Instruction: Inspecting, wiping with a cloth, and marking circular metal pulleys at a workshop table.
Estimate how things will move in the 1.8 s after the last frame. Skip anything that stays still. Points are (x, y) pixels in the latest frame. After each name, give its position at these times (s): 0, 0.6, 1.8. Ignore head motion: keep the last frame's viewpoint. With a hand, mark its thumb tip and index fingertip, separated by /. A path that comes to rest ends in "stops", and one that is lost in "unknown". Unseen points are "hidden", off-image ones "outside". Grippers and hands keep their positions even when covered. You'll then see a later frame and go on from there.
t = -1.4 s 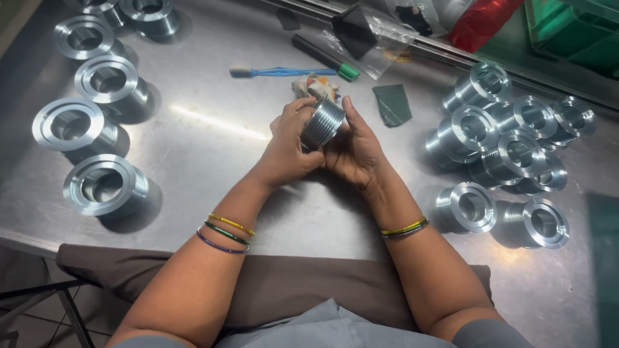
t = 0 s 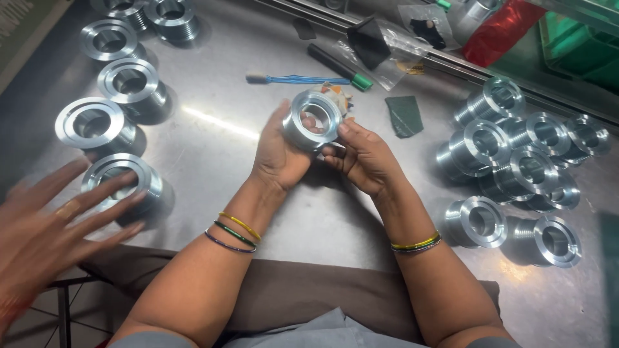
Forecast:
shiny grooved metal pulley: (312, 120) (313, 127) (308, 134)
left hand: (287, 99)/(320, 95) (286, 102)/(294, 116) (272, 94)/(323, 100)
right hand: (344, 122)/(326, 119) (328, 153)/(341, 97) (313, 156)/(302, 125)

